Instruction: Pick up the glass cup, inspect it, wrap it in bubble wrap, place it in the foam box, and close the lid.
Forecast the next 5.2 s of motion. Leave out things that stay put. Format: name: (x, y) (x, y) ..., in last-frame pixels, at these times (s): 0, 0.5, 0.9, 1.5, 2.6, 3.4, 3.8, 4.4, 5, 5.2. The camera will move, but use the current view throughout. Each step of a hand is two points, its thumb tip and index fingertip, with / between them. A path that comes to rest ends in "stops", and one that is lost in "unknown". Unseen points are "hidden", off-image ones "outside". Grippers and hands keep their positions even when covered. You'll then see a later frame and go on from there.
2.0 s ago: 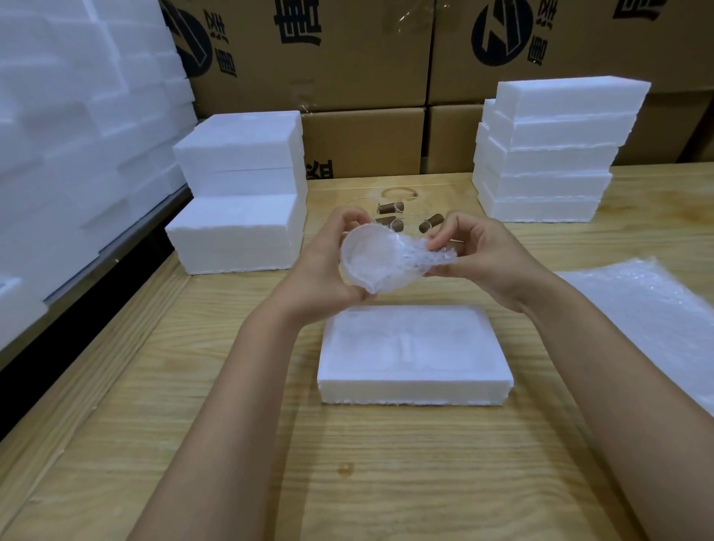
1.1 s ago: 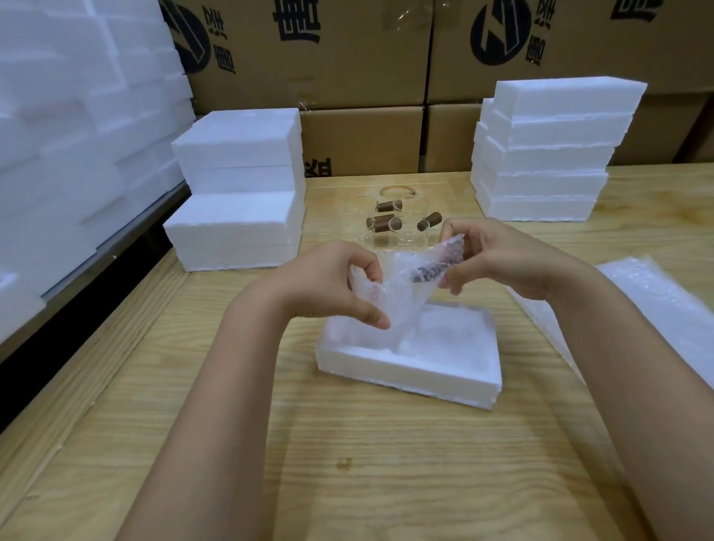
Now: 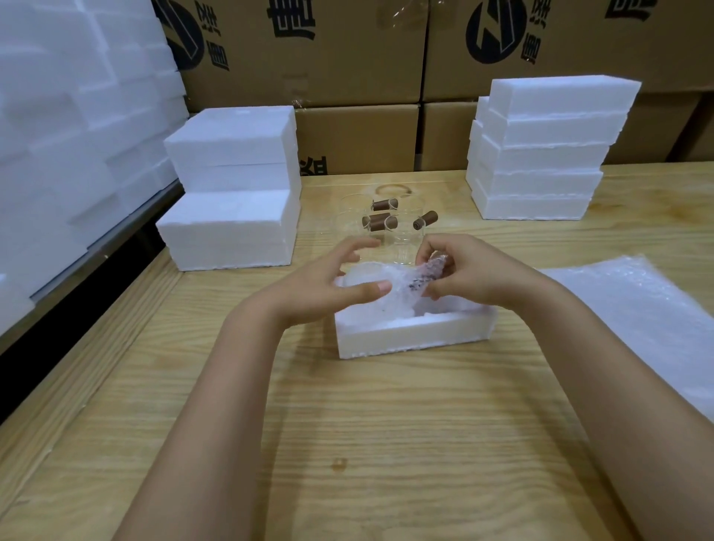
white foam lid: (562, 95) (562, 95) (562, 95) (559, 91) (423, 165) (423, 262) (425, 269) stops
left hand: (392, 285)/(386, 244) (368, 271)/(388, 259) (362, 252)/(381, 244) (339, 241)/(360, 232) (321, 207)/(341, 192) (355, 315)/(369, 234) (361, 320)/(373, 255) (353, 309)/(363, 249) (356, 325)/(355, 242) (358, 335)/(359, 254)
right hand: (421, 294)/(418, 274) (404, 283)/(390, 279) (413, 274)/(391, 250) (494, 113)/(537, 60) (505, 162)/(493, 156) (498, 269)/(470, 217) (482, 258)/(464, 232) (476, 271)/(459, 233) (507, 292)/(477, 255) (487, 322)/(469, 264)

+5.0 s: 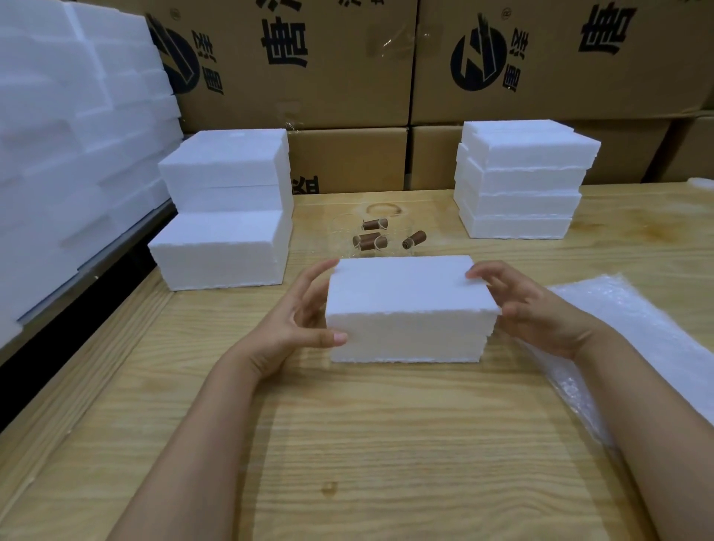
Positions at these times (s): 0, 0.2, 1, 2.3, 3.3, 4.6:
white foam box base: (408, 345) (407, 345) (408, 312) (281, 240) (210, 223) (210, 223)
white foam lid: (409, 293) (409, 294) (405, 268) (273, 187) (205, 182) (205, 182)
glass cup with wooden handle: (344, 249) (344, 249) (344, 249) hidden hidden (324, 281)
left hand: (347, 346)/(345, 264) (349, 356)/(349, 275) (339, 299)/(344, 263) (206, 224)/(201, 182) (150, 225)/(98, 203) (350, 286)/(305, 266)
right hand: (491, 314)/(462, 276) (474, 341)/(456, 285) (471, 290)/(451, 250) (325, 225)/(353, 151) (281, 208)/(306, 168) (437, 283)/(424, 278)

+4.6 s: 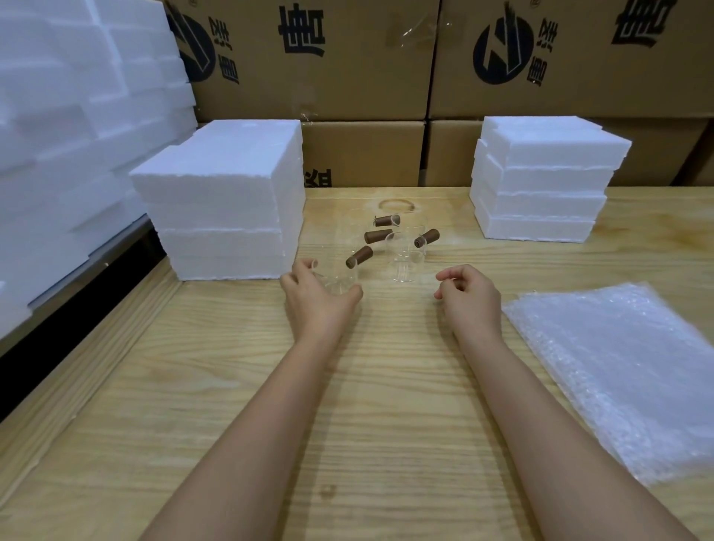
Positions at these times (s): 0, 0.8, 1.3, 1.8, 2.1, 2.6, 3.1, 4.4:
glass cup with wooden handle: (332, 277) (392, 298) (392, 292) (391, 294) (383, 290) (376, 286) (385, 291) (394, 269)
left hand: (358, 283)/(314, 261) (410, 332)/(387, 274) (405, 324)/(388, 266) (392, 315)/(387, 260) (383, 311)/(378, 256) (391, 314)/(373, 255) (394, 310)/(384, 258) (410, 321)/(364, 224)
right hand: (449, 285)/(435, 279) (454, 268)/(442, 292) (441, 258)/(434, 286) (372, 270)/(408, 274) (356, 304)/(403, 270) (391, 289)/(398, 273) (384, 258)/(404, 275) (439, 249)/(433, 259)

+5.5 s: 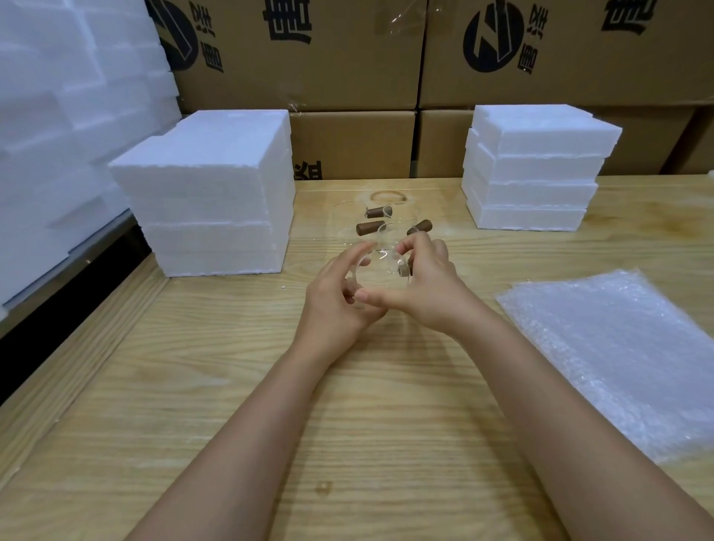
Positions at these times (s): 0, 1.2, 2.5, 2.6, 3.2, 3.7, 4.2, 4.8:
glass cup with wooden handle: (379, 276) (381, 275) (378, 272) (379, 271) (382, 273) (380, 271) (382, 263) (389, 244)
left hand: (389, 304)/(378, 241) (389, 303)/(381, 241) (398, 303)/(376, 236) (401, 300)/(373, 233) (403, 301)/(382, 238) (409, 306)/(376, 239) (373, 271)/(366, 247) (380, 274)/(382, 257)
right hand: (351, 294)/(388, 256) (352, 288)/(389, 255) (414, 245)/(407, 237) (413, 247)/(407, 241) (387, 258)/(414, 251) (429, 247)/(432, 244) (414, 249)/(439, 236) (413, 246)/(394, 254)

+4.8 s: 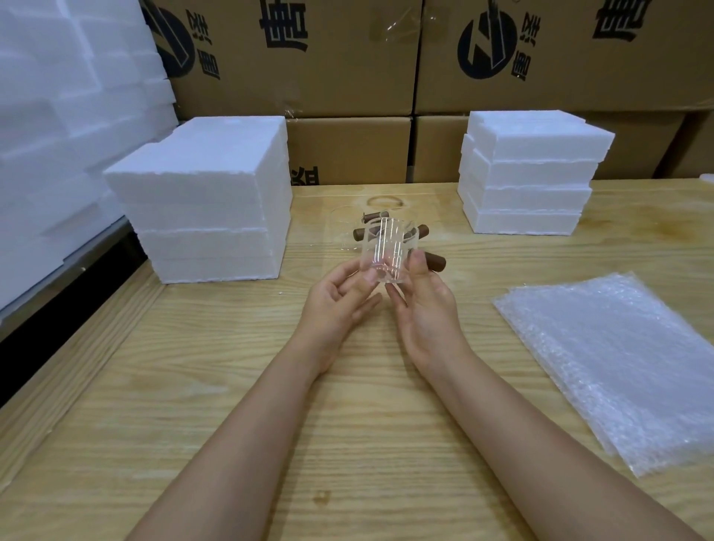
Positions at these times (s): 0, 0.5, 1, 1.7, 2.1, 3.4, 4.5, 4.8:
glass cup with wooden handle: (386, 250) (376, 252) (383, 254) (387, 253) (384, 254) (389, 257) (376, 270) (382, 273)
left hand: (377, 280)/(379, 263) (377, 280)/(361, 257) (369, 269)/(373, 257) (360, 265)/(364, 253) (373, 270)/(376, 262) (381, 271)/(378, 251) (389, 278)/(367, 252) (402, 295)/(368, 253)
right hand: (410, 251)/(391, 259) (397, 261)/(392, 263) (406, 258)/(389, 256) (399, 262)/(405, 253) (411, 256)/(389, 251) (385, 257)/(411, 224) (436, 247)/(426, 280) (434, 270)/(416, 295)

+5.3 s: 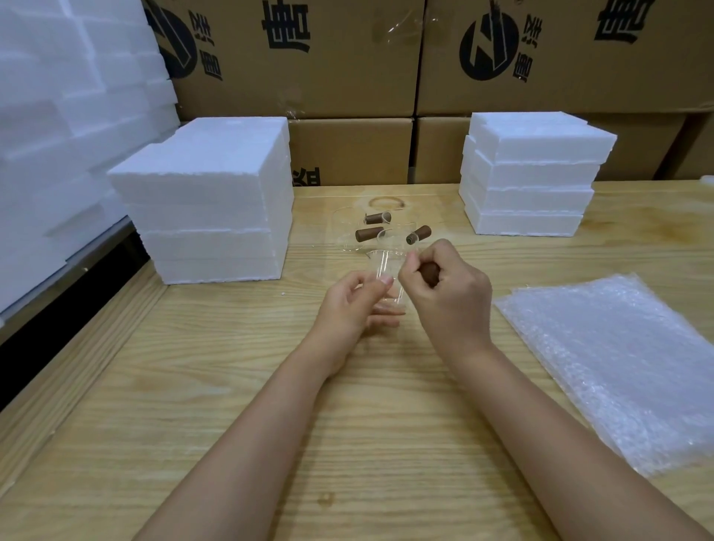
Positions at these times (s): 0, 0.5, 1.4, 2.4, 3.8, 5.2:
glass cup with wooden handle: (387, 279) (378, 287) (378, 261) (388, 281) stops
left hand: (390, 275)/(389, 282) (376, 275)/(399, 279) (366, 258)/(368, 248) (414, 311)/(391, 245) (407, 312)/(375, 257) (406, 307)/(377, 258)
right hand: (413, 251)/(421, 273) (395, 253)/(378, 276) (393, 248)/(404, 243) (422, 270)/(415, 270) (427, 250)/(434, 252) (429, 257)/(426, 263)

